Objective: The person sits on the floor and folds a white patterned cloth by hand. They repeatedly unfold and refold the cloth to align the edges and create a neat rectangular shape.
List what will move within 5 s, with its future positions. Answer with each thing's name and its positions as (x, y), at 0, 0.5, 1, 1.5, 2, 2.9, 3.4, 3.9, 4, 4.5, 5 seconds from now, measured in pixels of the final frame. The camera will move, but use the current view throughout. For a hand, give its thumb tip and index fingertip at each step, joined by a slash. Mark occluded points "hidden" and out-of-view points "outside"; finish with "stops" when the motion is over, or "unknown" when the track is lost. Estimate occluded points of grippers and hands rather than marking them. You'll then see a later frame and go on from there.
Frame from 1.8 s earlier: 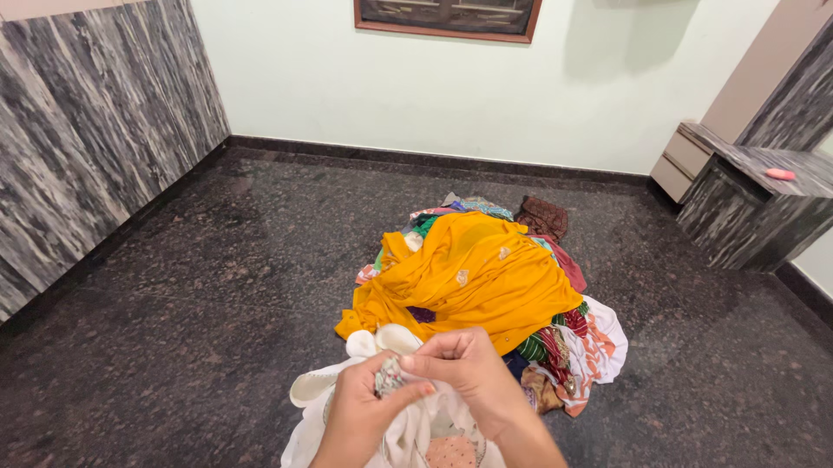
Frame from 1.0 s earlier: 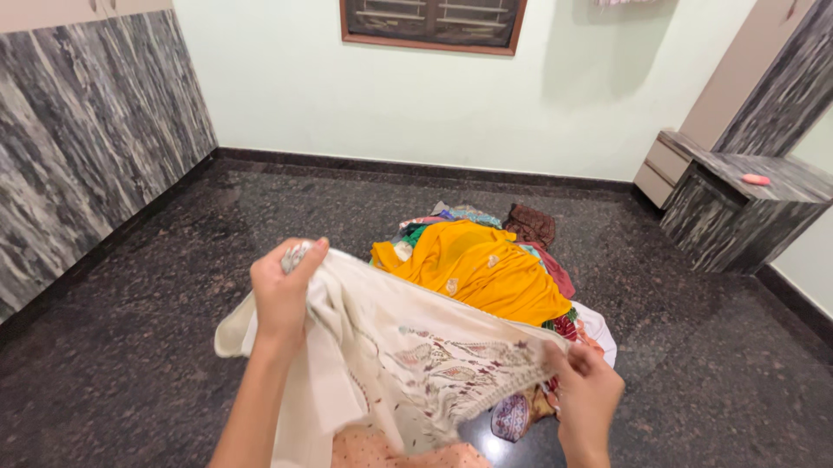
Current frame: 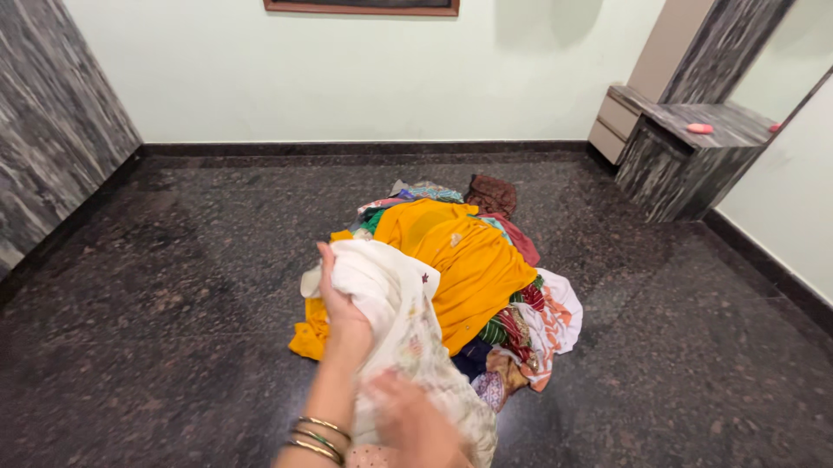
white patterned cloth: (404, 338) (392, 335) (414, 364) (391, 381) (372, 406) (293, 400) (233, 466) (223, 458) (218, 451) (306, 409) (270, 454)
left hand: (333, 249)/(358, 250) (401, 238)/(416, 238) (356, 242)/(373, 269) (378, 342)/(374, 325) (378, 364)/(379, 357) (250, 276)/(257, 268) (204, 375)/(214, 367) outside outside outside (69, 423)/(51, 421)
right hand: (385, 410)/(367, 379) (377, 389)/(377, 380) (483, 357)/(480, 357) (397, 363)/(394, 359) (385, 374)/(388, 364) (104, 466)/(97, 400) (221, 435)/(228, 387) outside/(371, 439) (416, 405)/(425, 378) (528, 404)/(522, 402) (370, 454)/(363, 441)

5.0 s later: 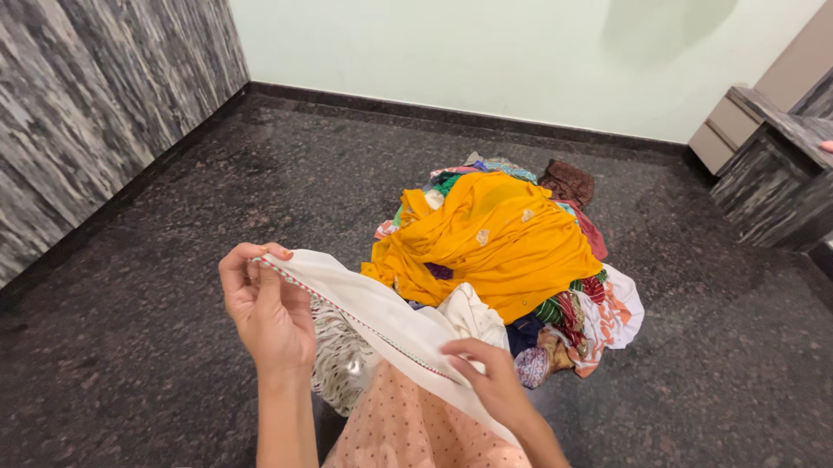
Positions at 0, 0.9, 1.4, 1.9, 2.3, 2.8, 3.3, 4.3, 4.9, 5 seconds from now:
white patterned cloth: (384, 331) (396, 283) (388, 347) (380, 353) (379, 353) (378, 358) (377, 352) (387, 335) (377, 342) (383, 352)
left hand: (267, 258)/(257, 252) (119, 252)/(111, 254) (222, 272)/(201, 274) (210, 282)/(189, 282) (205, 285)/(187, 284) (198, 291)/(178, 290) (198, 295)/(177, 289) (193, 278)/(191, 272) (162, 287)/(160, 277) (191, 285)/(200, 274)
right hand: (451, 362)/(445, 352) (625, 271)/(633, 260) (482, 461)/(480, 434) (445, 356)/(442, 344) (441, 364)/(440, 357) (489, 389)/(484, 379) (471, 403)/(473, 400) (551, 328)/(557, 324) (522, 343)/(517, 347) (486, 331)/(485, 335)

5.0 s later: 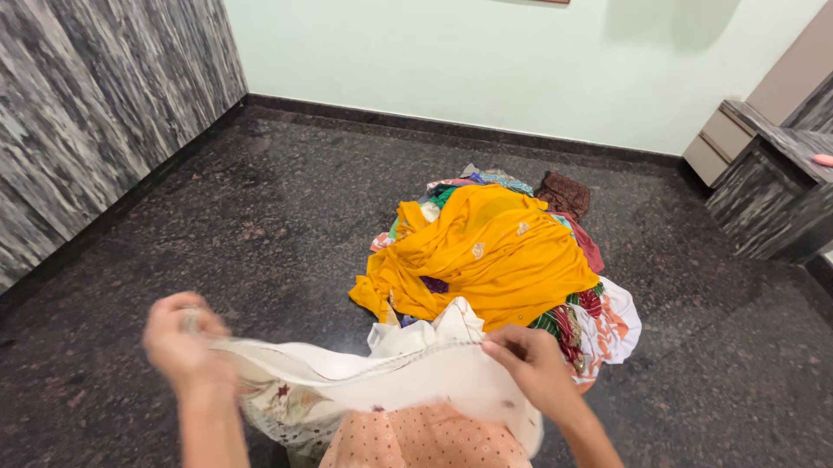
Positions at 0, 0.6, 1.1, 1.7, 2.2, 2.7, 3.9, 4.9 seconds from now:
white patterned cloth: (377, 377) (406, 347) (417, 325) (385, 388) (365, 378) (374, 377) (356, 365) (398, 353)
left hand: (184, 307)/(193, 296) (352, 276)/(362, 276) (159, 282)/(186, 291) (221, 298)/(246, 300) (200, 306)/(226, 306) (206, 305)/(233, 308) (196, 305)/(217, 311) (320, 305)/(319, 293)
right hand: (482, 355)/(482, 359) (432, 418)/(425, 390) (658, 293)/(665, 293) outside (441, 442)/(444, 427) (493, 382)/(498, 375) (506, 370)/(506, 364) (501, 342)/(498, 345)

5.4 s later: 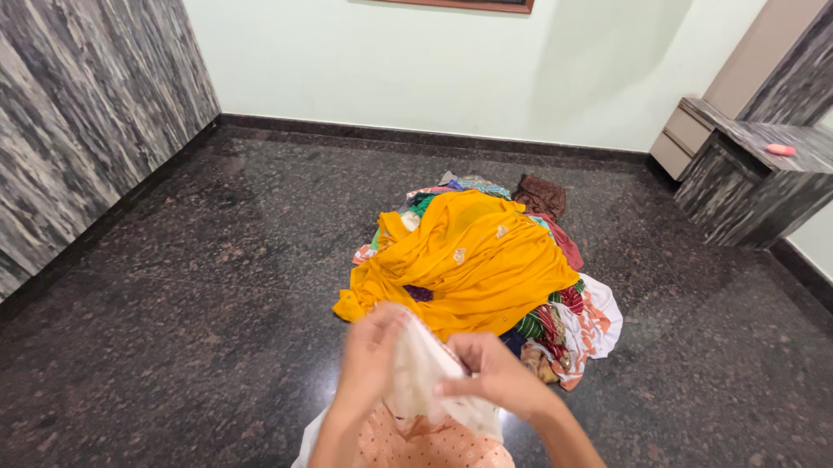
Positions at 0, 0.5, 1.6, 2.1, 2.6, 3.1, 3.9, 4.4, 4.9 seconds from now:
white patterned cloth: (419, 377) (362, 366) (365, 390) (340, 386) (343, 381) (326, 396) (318, 388) (338, 387) (420, 399)
left hand: (396, 315)/(406, 318) (104, 301)/(128, 310) (177, 321)/(194, 325) (183, 326)/(204, 332) (189, 325)/(206, 334) (183, 332)/(200, 336) (172, 332)/(189, 332) (190, 328)/(202, 327) (415, 364)/(416, 372)
right hand: (436, 393)/(441, 377) (522, 359)/(525, 338) outside/(537, 464) (420, 433)/(420, 421) (475, 363)/(479, 357) (409, 433)/(416, 421) (464, 399)/(471, 399) (493, 382)/(487, 387) (422, 362)/(418, 359)

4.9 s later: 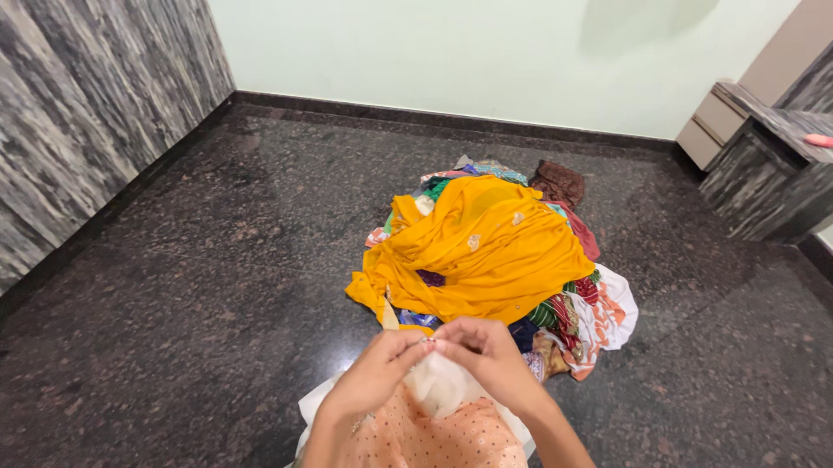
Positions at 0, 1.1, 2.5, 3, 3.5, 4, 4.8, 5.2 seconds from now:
white patterned cloth: (436, 383) (454, 351) (351, 361) (334, 367) (345, 370) (367, 362) (449, 378) (409, 335)
left hand: (431, 348)/(432, 357) (196, 277)/(218, 280) (208, 294)/(230, 299) (169, 304)/(194, 310) (168, 310)/(191, 314) (161, 312)/(182, 317) (445, 334)/(439, 351) (271, 258)/(286, 262)
right hand: (439, 347)/(434, 343) (696, 405)/(682, 375) (438, 401)/(446, 392) (430, 396)/(435, 389) (488, 383)/(488, 380) (547, 347)/(548, 352) (454, 342)/(449, 332) (536, 357)/(537, 342)

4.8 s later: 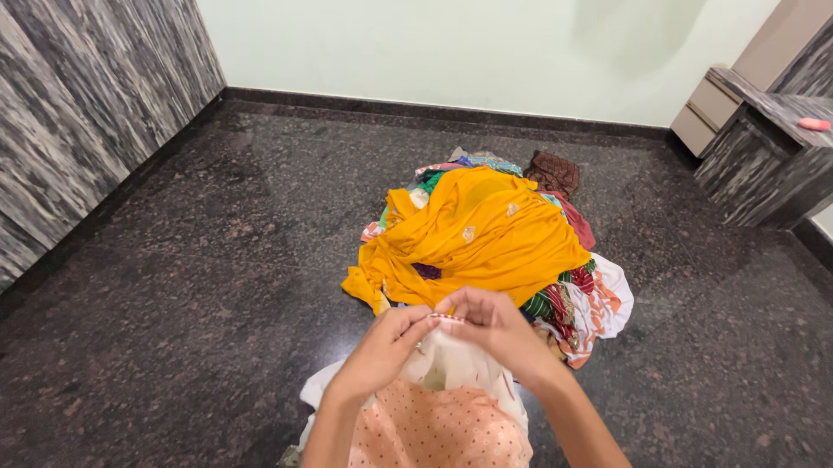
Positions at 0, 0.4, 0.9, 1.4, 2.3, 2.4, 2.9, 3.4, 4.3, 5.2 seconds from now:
white patterned cloth: (442, 364) (403, 324) (447, 318) (406, 377) (391, 362) (391, 360) (399, 356) (448, 360) (389, 375) (382, 375)
left hand: (438, 321)/(433, 338) (262, 249)/(277, 252) (182, 262)/(205, 266) (248, 300)/(265, 304) (314, 308)/(326, 313) (313, 307)/(326, 314) (259, 303)/(278, 308) (210, 308)/(231, 311) (226, 312)/(246, 318) (225, 316)/(243, 322)
right hand: (447, 329)/(442, 319) (529, 343)/(531, 328) (723, 343)/(719, 349) (546, 450)/(543, 436) (348, 313)/(342, 302) (354, 323)/(351, 312) (476, 343)/(479, 336) (672, 350)/(680, 335) (481, 451)/(475, 436) (496, 437)/(494, 420)

